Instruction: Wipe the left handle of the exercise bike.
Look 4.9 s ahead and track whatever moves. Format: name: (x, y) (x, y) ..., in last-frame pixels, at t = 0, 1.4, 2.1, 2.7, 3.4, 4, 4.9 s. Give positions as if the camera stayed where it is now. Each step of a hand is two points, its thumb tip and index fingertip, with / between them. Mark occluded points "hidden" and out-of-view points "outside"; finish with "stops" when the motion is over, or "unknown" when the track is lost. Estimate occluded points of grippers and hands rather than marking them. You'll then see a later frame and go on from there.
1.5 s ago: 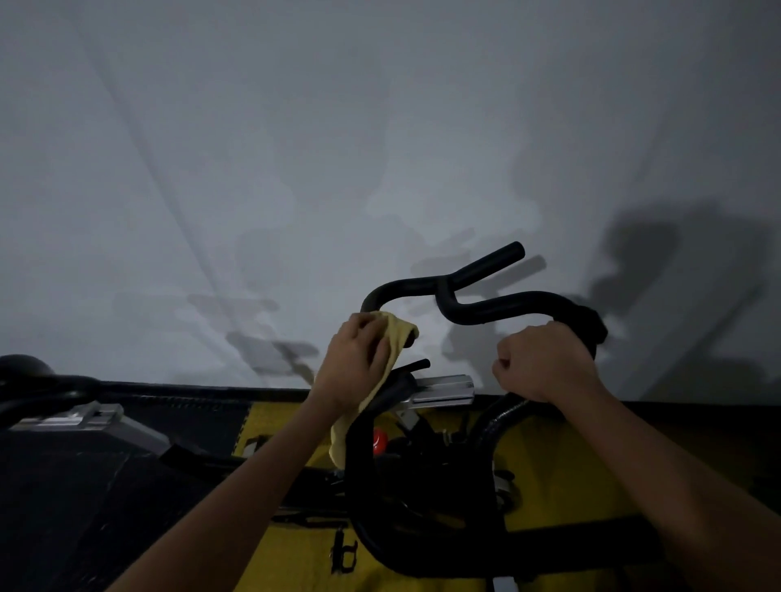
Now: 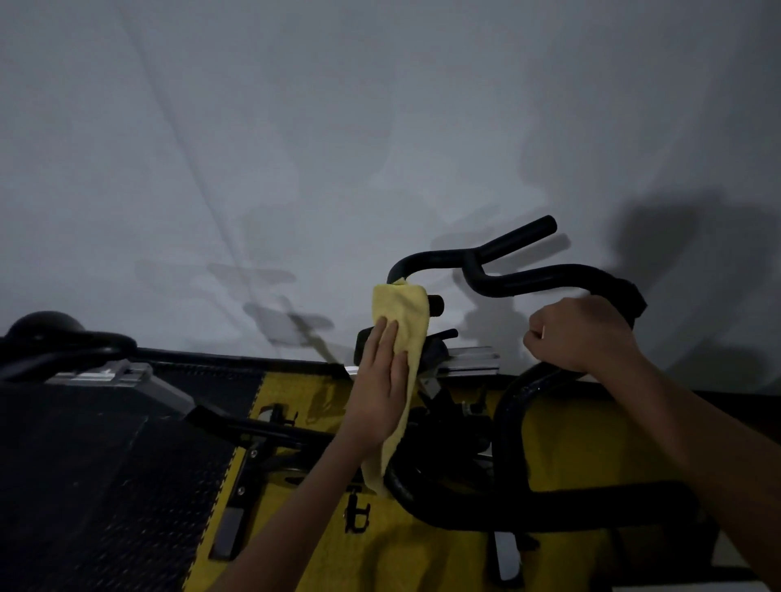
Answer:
yellow cleaning cloth: (400, 348) (392, 453) (401, 461) (401, 462) (404, 473) (397, 460) (404, 438)
left hand: (401, 352)/(395, 319) (388, 372)/(383, 396) (396, 370)/(386, 398) (401, 366)/(383, 388) (397, 371)/(389, 392) (386, 358)/(395, 394) (391, 385)/(414, 408)
right hand: (526, 322)/(538, 332) (497, 360)/(529, 368) (501, 361)/(534, 365) (501, 358)/(535, 369) (501, 356)/(541, 374) (505, 351)/(544, 370) (506, 351)/(540, 366)

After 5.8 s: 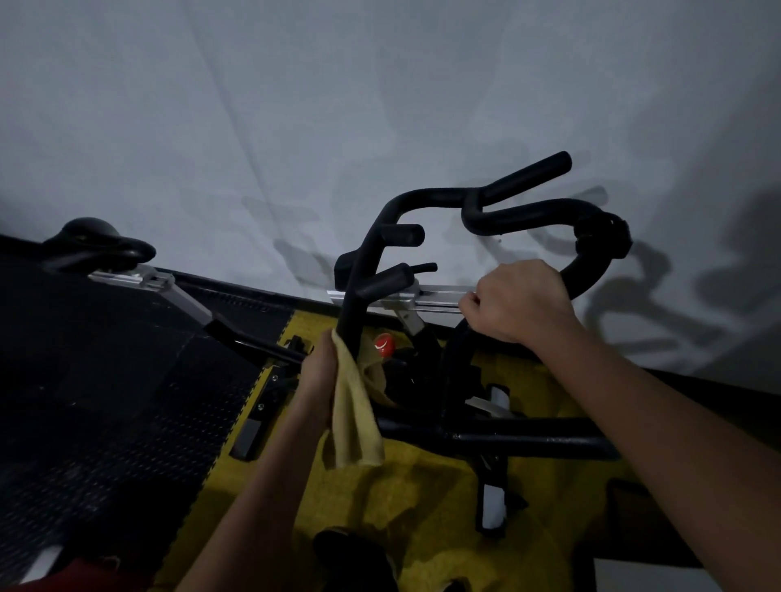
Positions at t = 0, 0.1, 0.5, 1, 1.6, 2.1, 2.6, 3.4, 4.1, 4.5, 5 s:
yellow cleaning cloth: (353, 400) (353, 374) (352, 349) (363, 377) (358, 372) (352, 340) (355, 330) (340, 299) (372, 310) (370, 303) (342, 350)
left hand: (333, 325)/(362, 347) (334, 295)/(352, 324) (352, 286)/(354, 323) (348, 291)/(349, 315) (364, 326)/(346, 335) (365, 339)/(342, 312) (365, 311)/(347, 298) (356, 301)/(361, 264) (406, 246)/(404, 245) (376, 286)/(368, 262) (314, 290)/(318, 298)

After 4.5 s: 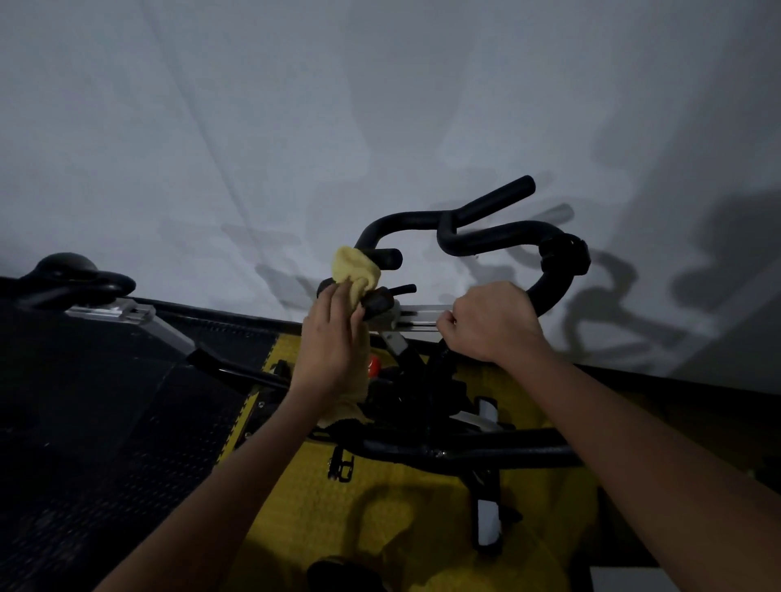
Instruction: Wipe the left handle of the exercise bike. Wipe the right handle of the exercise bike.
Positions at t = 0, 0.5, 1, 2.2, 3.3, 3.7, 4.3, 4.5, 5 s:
yellow cleaning cloth: (354, 327) (328, 375) (340, 347) (355, 390) (353, 298) (391, 247) (419, 230) (437, 229) (498, 192)
left hand: (358, 310)/(350, 287) (298, 318)/(303, 325) (354, 340)/(322, 321) (334, 295)/(337, 321) (356, 223)/(372, 235) (383, 157)/(405, 163) (434, 158)/(442, 168) (448, 189)/(479, 188) (462, 146)/(459, 163)
right hand: (443, 300)/(478, 324) (439, 302)/(475, 325) (440, 304)/(477, 327) (442, 301)/(477, 324) (423, 273)/(426, 269) (409, 194)/(423, 195) (503, 166)/(498, 160) (524, 143)/(511, 126) (565, 122)/(545, 107)

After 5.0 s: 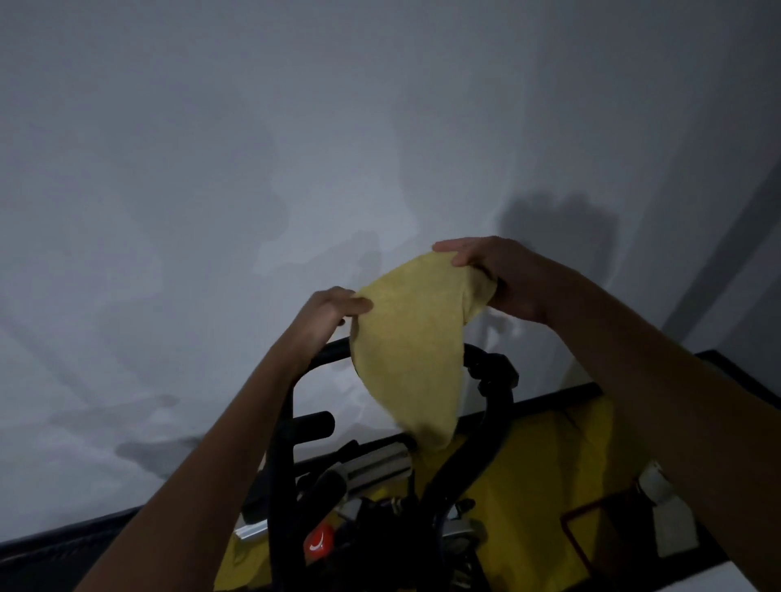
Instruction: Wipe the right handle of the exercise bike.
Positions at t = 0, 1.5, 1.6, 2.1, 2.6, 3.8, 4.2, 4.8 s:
yellow cleaning cloth: (417, 336) (415, 389) (416, 391) (416, 397) (419, 399) (398, 388) (405, 401) (393, 378)
left hand: (369, 303)/(368, 313) (328, 374)/(326, 363) (325, 374)/(322, 364) (301, 395)/(285, 377) (291, 415)/(282, 417) (286, 411)/(273, 413) stops
right hand: (456, 266)/(431, 252) (367, 376)/(397, 365) (371, 375)/(403, 369) (367, 381)/(388, 357) (394, 389)/(412, 360) (351, 365)/(376, 360) (361, 387)/(381, 366) (352, 367)/(376, 367)

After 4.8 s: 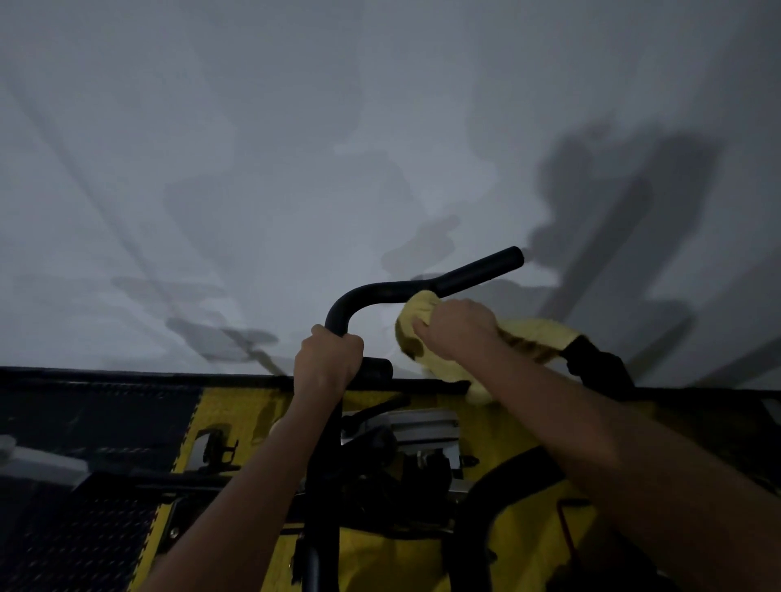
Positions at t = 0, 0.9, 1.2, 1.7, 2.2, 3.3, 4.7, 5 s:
yellow cleaning cloth: (461, 339) (494, 365) (471, 356) (501, 366) (462, 354) (514, 377) (545, 363) (567, 392)
left hand: (343, 340)/(328, 340) (343, 343)/(329, 341) (345, 340)/(336, 350) (343, 337)/(329, 340) (346, 336)/(332, 342) (346, 332)/(332, 341) (401, 341)/(374, 376) (399, 343)/(375, 375)
right hand: (420, 315)/(443, 321) (449, 361)/(468, 329) (416, 335)/(442, 319) (460, 351)/(497, 329) (426, 329)/(442, 329) (497, 362)/(516, 333) (580, 333)/(598, 343) (575, 380)/(637, 367)

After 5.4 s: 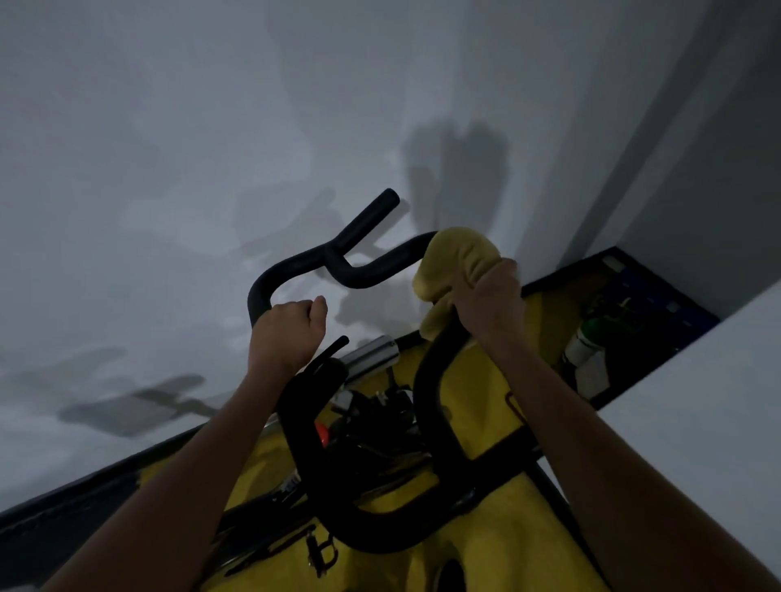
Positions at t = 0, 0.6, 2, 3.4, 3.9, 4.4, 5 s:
yellow cleaning cloth: (451, 271) (453, 301) (430, 342) (410, 427) (418, 371) (416, 417) (422, 359)
left hand: (316, 294)/(308, 329) (313, 293)/(303, 331) (327, 308)/(295, 332) (323, 305)/(294, 334) (329, 312)/(298, 334) stops
right hand: (454, 273)/(489, 268) (439, 298)/(458, 309) (461, 254)/(479, 271) (410, 392)/(435, 396) (445, 285)/(451, 311) (405, 393)/(434, 404) (457, 280)/(454, 300)

